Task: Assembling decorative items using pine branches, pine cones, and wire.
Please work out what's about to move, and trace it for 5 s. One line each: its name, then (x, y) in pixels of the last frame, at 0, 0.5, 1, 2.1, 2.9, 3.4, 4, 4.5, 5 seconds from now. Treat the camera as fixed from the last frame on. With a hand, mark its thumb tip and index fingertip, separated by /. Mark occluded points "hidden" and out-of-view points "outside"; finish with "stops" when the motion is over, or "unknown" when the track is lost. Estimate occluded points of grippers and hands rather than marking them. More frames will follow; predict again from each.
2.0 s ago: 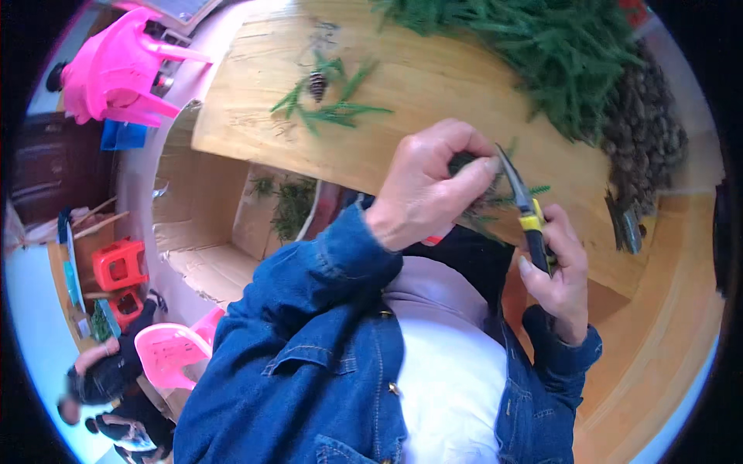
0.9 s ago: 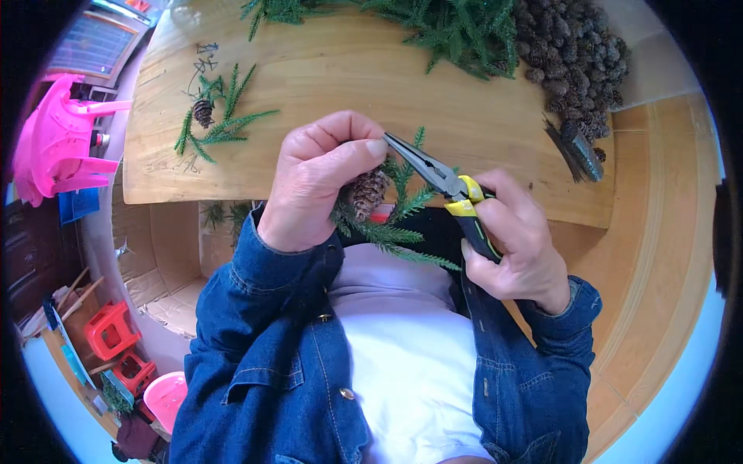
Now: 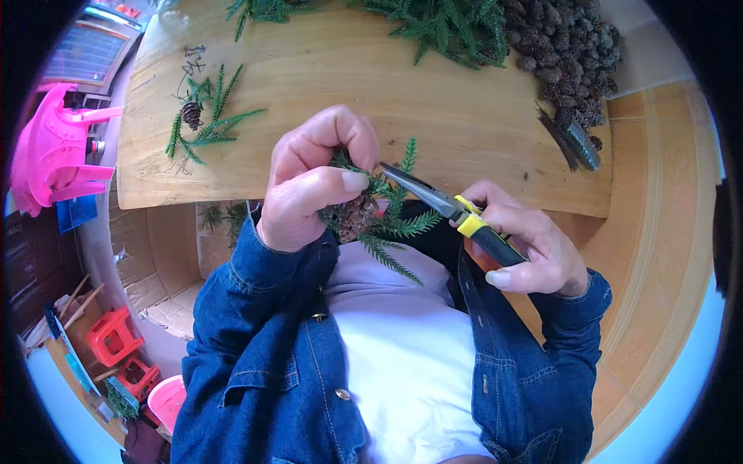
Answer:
needle-nose pliers with yellow and black handles: (464, 216) (463, 209) (466, 191) (485, 192) (608, 181) (604, 171) stops
green sprig with attached pine cone: (369, 215) (378, 205) (378, 197) (385, 197) (401, 168) (403, 175) (270, 108) (157, 198) hidden
green sprig with attached pine cone: (200, 119) (200, 119) (200, 119) (200, 119) (200, 119) (200, 119) (174, 173) (163, 205) hidden
left hand: (351, 181)/(359, 163) (354, 170)/(362, 158) (354, 149)/(366, 148) (367, 132)/(379, 138) (370, 126)/(380, 117) (380, 136)/(392, 111) (245, 109)/(246, 74) (146, 204)/(142, 181) (185, 237)/(182, 236)
right hand: (501, 286)/(476, 247) (494, 269)/(479, 242) (491, 260)/(471, 227) (495, 255)/(485, 220) (596, 193)/(605, 196) (603, 189)/(601, 177) (420, 166)/(421, 148) (434, 162)/(435, 151) (458, 165)/(458, 156)

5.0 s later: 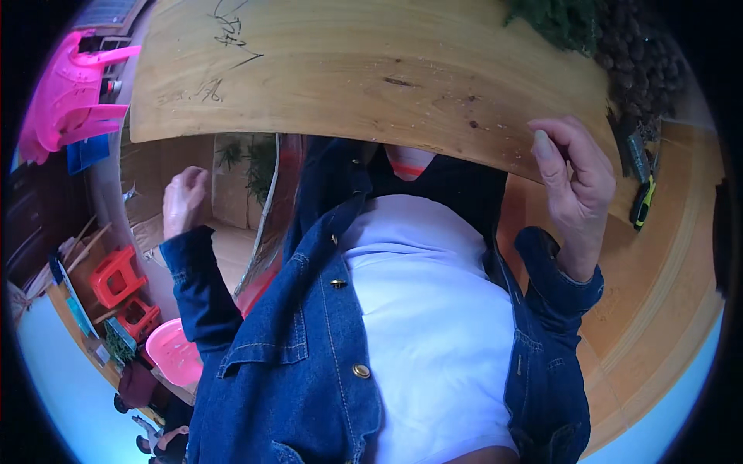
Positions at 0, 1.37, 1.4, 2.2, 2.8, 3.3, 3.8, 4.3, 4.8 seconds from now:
small brown pine cone: hidden hidden hidden hidden (572, 102) (498, 99) (500, 108) (507, 124) (495, 118)
thin brown wire piece: hidden (603, 134) (603, 134) (616, 141) (553, 114) (491, 107) (484, 107) (490, 115) (477, 114)
left hand: (203, 175)/(199, 173) (573, 155)/(563, 145) (584, 138)/(573, 128) (619, 62)/(609, 45) (560, 84)/(568, 78) (463, 104)/(483, 74) (471, 118)/(482, 79) (490, 124)/(496, 90) (480, 100)/(496, 85)
right hand: (538, 142)/(538, 132) (622, 164)/(623, 164) (622, 163)/(624, 164) (638, 162)/(640, 164) (584, 172)/(587, 168) (525, 164)/(527, 159) (521, 162)/(530, 113) (523, 169)/(538, 112) (515, 172)/(527, 151)

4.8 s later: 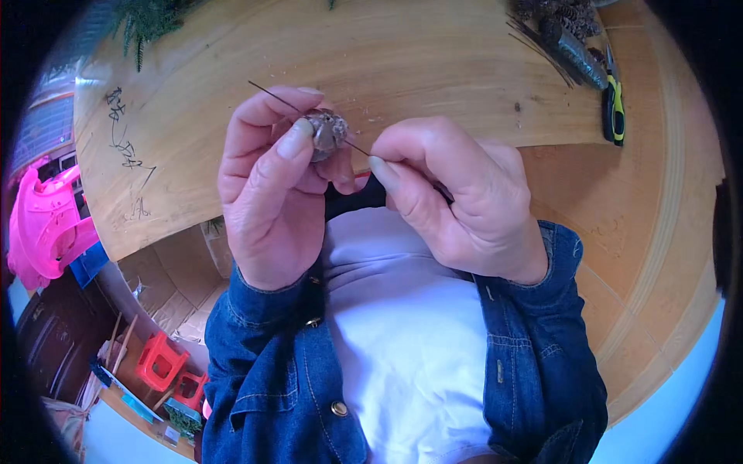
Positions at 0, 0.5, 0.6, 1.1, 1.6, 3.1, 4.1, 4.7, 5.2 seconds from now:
small brown pine cone: (323, 132) (362, 197) (378, 185) (398, 163) (393, 176) (347, 192) (367, 215) (388, 193) (401, 186)
thin brown wire piece: (325, 128) (356, 188) (375, 179) (389, 156) (391, 160) (374, 151) (397, 180) hidden hidden
left hand: (287, 131)/(311, 93) (323, 169)/(364, 158) (344, 169)/(381, 162) (393, 164)/(400, 130) (406, 198)/(398, 156) (333, 192)/(353, 171) (366, 187)/(393, 190) (398, 207)/(423, 188) (415, 204)/(421, 170)
right hand: (384, 173)/(378, 146) (450, 220)/(430, 206) (461, 219)/(445, 207) (468, 200)/(456, 185) (458, 207)/(455, 194) (373, 170)/(390, 169) (389, 191)/(379, 176) (427, 196)/(424, 184) (428, 180)/(443, 182)

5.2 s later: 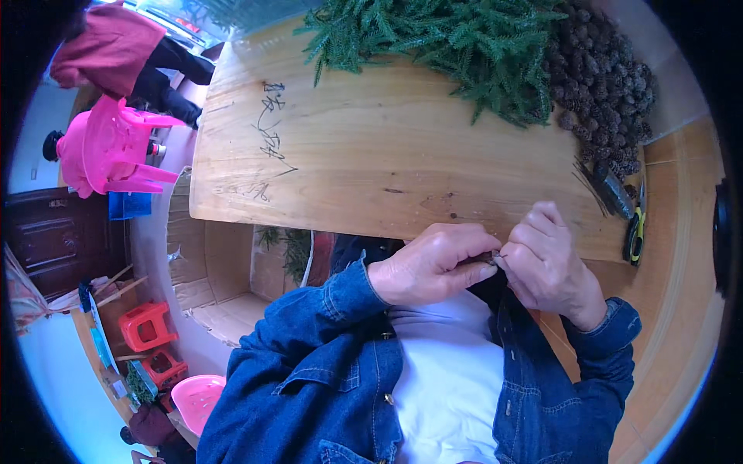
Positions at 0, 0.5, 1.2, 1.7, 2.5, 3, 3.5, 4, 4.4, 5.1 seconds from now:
small brown pine cone: (485, 260) (483, 249) (496, 227) (463, 209) (495, 206) (507, 231) (498, 225) (497, 218) (522, 211) (483, 181)
thin brown wire piece: hidden hidden hidden (471, 191) (500, 196) (504, 204) (509, 212) (505, 202) (534, 197) hidden
green pine sprig: hidden hidden hidden hidden hidden hidden (474, 77) (443, 143) (444, 160) (410, 143)
green pine sprig: hidden hidden hidden hidden hidden hidden hidden (476, 86) (486, 114) (474, 145)
left hand: (490, 274)/(500, 253) (478, 262)/(497, 235) (481, 236)/(491, 227) (465, 221)/(471, 198) (435, 147)/(443, 127) (480, 19)/(486, 13) (428, 77)/(429, 66) (420, 128)/(417, 105) (414, 151)/(415, 133) (370, 133)/(373, 117)
right hand: (502, 261)/(513, 263) (500, 247)/(513, 250) (505, 225)/(518, 232) (515, 223)/(512, 226) (490, 213)/(486, 202) (501, 237)/(501, 220) (498, 229)/(496, 210) (498, 223)/(497, 202) (527, 213)/(519, 191) (492, 161)/(475, 162)

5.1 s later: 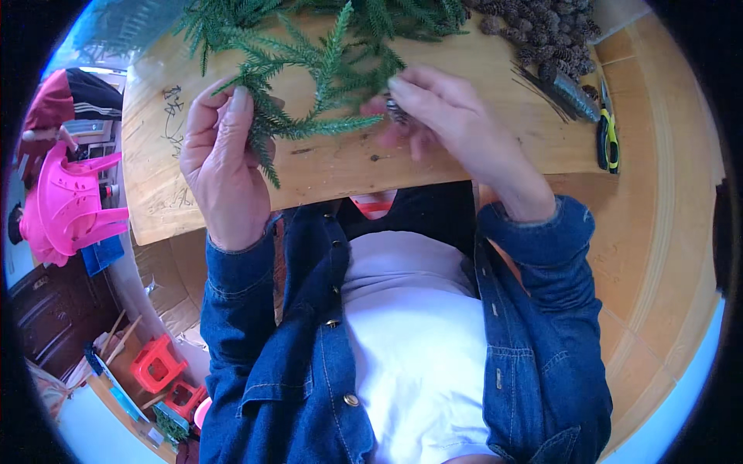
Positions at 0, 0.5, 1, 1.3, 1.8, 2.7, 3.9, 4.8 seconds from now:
small brown pine cone: (397, 108) (426, 82) (463, 124) (368, 160) (372, 151) (390, 155) (350, 155) (333, 175)
thin brown wire piece: hidden hidden (485, 93) (445, 106) (372, 135) (392, 136) hidden (299, 165)
green pine sprig: (293, 93) (295, 122) (321, 127) (332, 125) (329, 132) (357, 126) (348, 121) (342, 123)
left hand: (243, 99)/(245, 82) (238, 128)/(251, 108) (259, 121)/(273, 102) (271, 122)/(286, 100) (270, 134)/(291, 106) (321, 124)/(335, 112) (311, 130)/(323, 117) (310, 126)/(321, 115)
right hand: (398, 82)/(383, 91) (423, 68)/(418, 72) (470, 112)/(456, 103) (373, 179)/(366, 149) (372, 167)/(373, 143) (393, 163)/(383, 141) (353, 168)/(351, 146) (347, 155)/(329, 157)

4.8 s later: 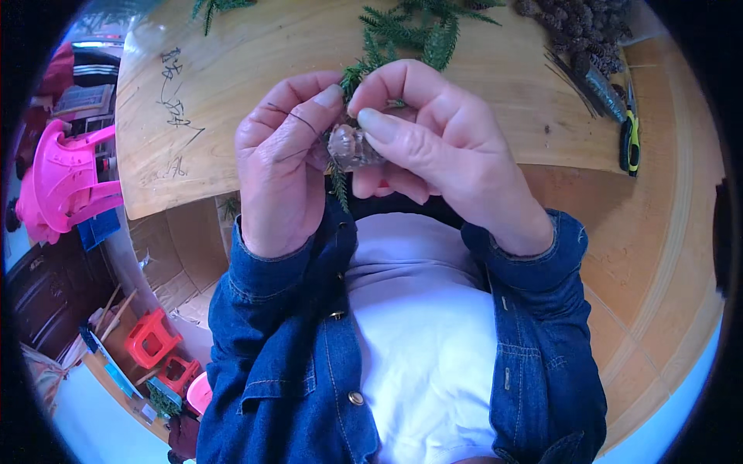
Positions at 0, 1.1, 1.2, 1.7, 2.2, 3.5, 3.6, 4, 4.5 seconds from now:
small brown pine cone: (352, 145) (389, 136) (407, 132) (418, 135) (408, 122) (405, 124) (405, 120) (388, 115) (392, 113)
thin brown wire piece: (311, 130) (372, 109) (377, 107) (385, 109) (375, 99) (374, 103) (374, 101) (340, 76) (342, 78)
green pine sprig: (362, 87) (359, 91) (360, 94) (362, 103) (357, 100) (357, 105) (357, 104) (368, 103) (370, 105)
left hand: (324, 88)/(337, 77) (302, 86)/(318, 67) (300, 87)/(317, 69) (299, 95)/(315, 70) (286, 95)/(304, 70) (281, 103)/(301, 77) (284, 103)/(304, 78) (321, 107)/(336, 84) (334, 115)/(342, 83)
right hand: (372, 122)/(347, 124) (397, 158)/(387, 122) (414, 152)/(406, 118) (418, 158)/(411, 117) (413, 144)/(404, 110) (407, 140)/(401, 109) (407, 140)/(401, 109) (391, 133)/(390, 100) (399, 130)/(392, 101)

